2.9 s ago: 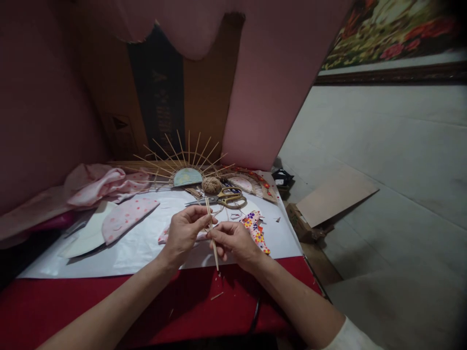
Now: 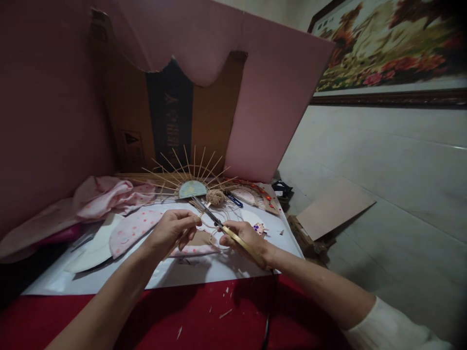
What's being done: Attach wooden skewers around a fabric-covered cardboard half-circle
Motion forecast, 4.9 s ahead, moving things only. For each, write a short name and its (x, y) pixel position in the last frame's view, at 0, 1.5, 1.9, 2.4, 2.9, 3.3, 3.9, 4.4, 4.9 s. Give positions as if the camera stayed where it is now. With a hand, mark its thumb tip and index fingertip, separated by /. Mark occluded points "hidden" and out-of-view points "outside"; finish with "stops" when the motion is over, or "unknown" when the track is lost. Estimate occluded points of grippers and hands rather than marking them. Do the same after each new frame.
gold-handled scissors: (221, 227) (222, 211) stops
wooden skewer: hidden (203, 241) hidden hidden hidden (223, 241) (260, 205) (239, 221) (212, 242)
wooden skewer: hidden (200, 229) (191, 228) (186, 223) (172, 214) hidden hidden hidden hidden
left hand: (204, 218)/(203, 226) (204, 215)/(205, 217) (194, 209)/(194, 212) (190, 209)/(190, 210) (178, 200)/(176, 204) (162, 211)/(167, 209) (178, 215)/(182, 214) (186, 224)/(190, 219) (183, 228)/(189, 225)
right hand: (218, 239)/(226, 242) (199, 231)/(205, 235) (234, 227)/(229, 224) (246, 218)/(244, 218) (244, 206)/(242, 214) (222, 248)/(224, 243) (262, 211)/(265, 212) (216, 239)/(220, 233) (207, 256)/(215, 230)

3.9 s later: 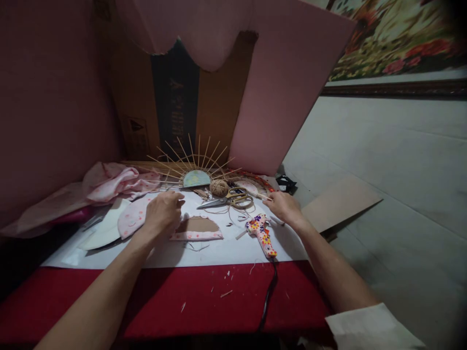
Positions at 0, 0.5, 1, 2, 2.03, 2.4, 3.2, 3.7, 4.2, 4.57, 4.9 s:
wooden skewer: (263, 196) (241, 211) (214, 229) (243, 194) (241, 195) (244, 198) (245, 199) (243, 205) stops
cardboard half-circle with pink fabric edging: (196, 228) (196, 228) (197, 228) (207, 214) (207, 215) (221, 227) (234, 228) stops
left hand: (182, 202)/(185, 202) (189, 211)/(193, 207) (186, 215)/(192, 213) (200, 218)/(199, 213) (201, 220)/(200, 214) (212, 233)/(211, 225) (220, 236)/(217, 228) stops
right hand: (264, 202)/(267, 204) (218, 226)/(222, 221) (209, 242)/(217, 219) (239, 189)/(230, 198) (239, 190)/(229, 198) (238, 202)/(235, 199) (237, 205)/(237, 210) (238, 206)/(235, 213) (240, 204)/(239, 212) (237, 206)/(236, 213) (236, 207)/(236, 212)

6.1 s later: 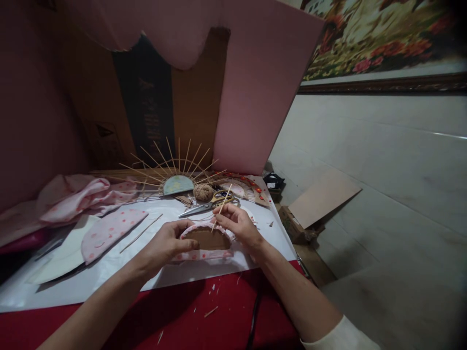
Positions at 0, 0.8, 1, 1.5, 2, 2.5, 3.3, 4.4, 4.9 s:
wooden skewer: (221, 208) (223, 210) (218, 202) (211, 198) (208, 195) (204, 195) (188, 202) (178, 223) (178, 223)
wooden skewer: (142, 233) (142, 233) (142, 233) (142, 233) (142, 233) (142, 233) hidden (149, 227) (152, 208)
cardboard half-circle with pink fabric edging: (204, 242) (206, 243) (205, 237) (201, 233) (200, 232) (198, 228) (176, 239) (171, 259) (171, 259)
left hand: (201, 244)/(198, 237) (202, 244)/(202, 237) (200, 240)/(198, 234) (200, 235)/(197, 228) (196, 234)/(196, 225) (189, 233)/(190, 218) (165, 243)/(173, 224) (139, 232)/(145, 231) (151, 211)/(154, 209)
right hand: (215, 218)/(215, 215) (218, 215)/(218, 219) (232, 200)/(218, 211) (212, 226)/(213, 214) (212, 231)/(210, 219) (216, 221)/(214, 213) (226, 211)/(222, 212) stops

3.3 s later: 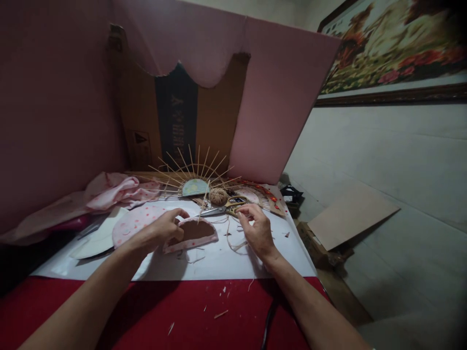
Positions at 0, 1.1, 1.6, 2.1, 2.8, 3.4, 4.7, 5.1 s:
wooden skewer: (204, 202) (194, 220) stops
wooden skewer: hidden (168, 222) (172, 204) (178, 202) (183, 206) (177, 207) hidden (178, 208)
cardboard half-circle with pink fabric edging: (191, 234) (186, 252) stops
decorated fan with red flowers: (254, 196) (254, 196) (254, 196) (254, 196) (254, 196) (252, 194) (252, 186) (251, 184)
left hand: (181, 236)/(189, 220) (160, 225)/(164, 225) (171, 207)/(174, 205) (176, 209)/(177, 209) (182, 211)/(182, 214) (175, 213)/(174, 213) unknown
right hand: (240, 212)/(236, 213) (238, 215)/(234, 216) (238, 214)/(234, 215) (245, 209)/(241, 213) (245, 209)/(248, 218) (277, 207)/(283, 216) (277, 207)/(285, 205) (278, 205)/(285, 204)

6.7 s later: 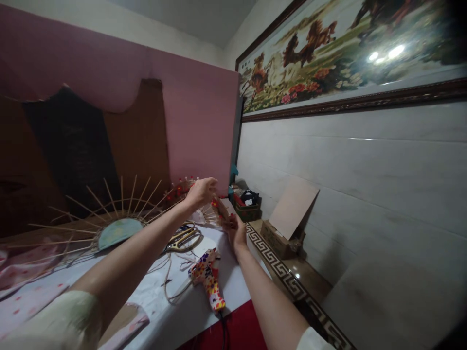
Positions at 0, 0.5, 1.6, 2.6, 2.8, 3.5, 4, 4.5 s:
left hand: (215, 189)/(218, 185) (211, 188)/(215, 191) (211, 190)/(215, 189) (212, 186)/(216, 186) (209, 184)/(213, 181) (207, 182)/(209, 181) (202, 179)/(199, 176) (158, 208)/(158, 205)

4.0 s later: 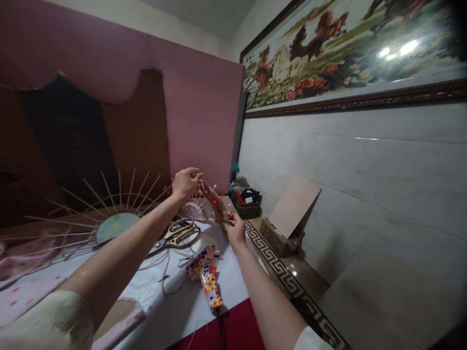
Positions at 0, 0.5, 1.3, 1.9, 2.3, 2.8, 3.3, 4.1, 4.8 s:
wooden skewer: hidden (112, 285) (112, 285) (112, 285) (112, 285) (112, 285) (112, 285) (112, 285) (121, 270)
wooden skewer: hidden (156, 198) (77, 269) (69, 274) (66, 277) (77, 275) (71, 295) (75, 296) (66, 286)
cardboard half-circle with pink fabric edging: (122, 320) (122, 320) (122, 320) (122, 320) (122, 320) (122, 320) (122, 320) (100, 345) (100, 344)
decorated fan with red flowers: (197, 201) (194, 202) (193, 205) (194, 209) (193, 215) (183, 221) (180, 224) stops
left hand: (202, 175)/(199, 172) (156, 204)/(156, 201) (68, 287)/(77, 269) (63, 284)/(75, 271) (61, 284)/(75, 270) (69, 288)/(86, 273) (67, 282)/(78, 279) (48, 315)/(61, 312) (74, 297)/(73, 298)
right hand: (220, 221)/(225, 219) (220, 222)/(226, 219) (222, 223)/(225, 219) (221, 227)/(224, 223) (225, 219)/(227, 220) (227, 213)/(223, 215) (202, 228)/(202, 233) (102, 334)/(126, 300) outside/(124, 314)

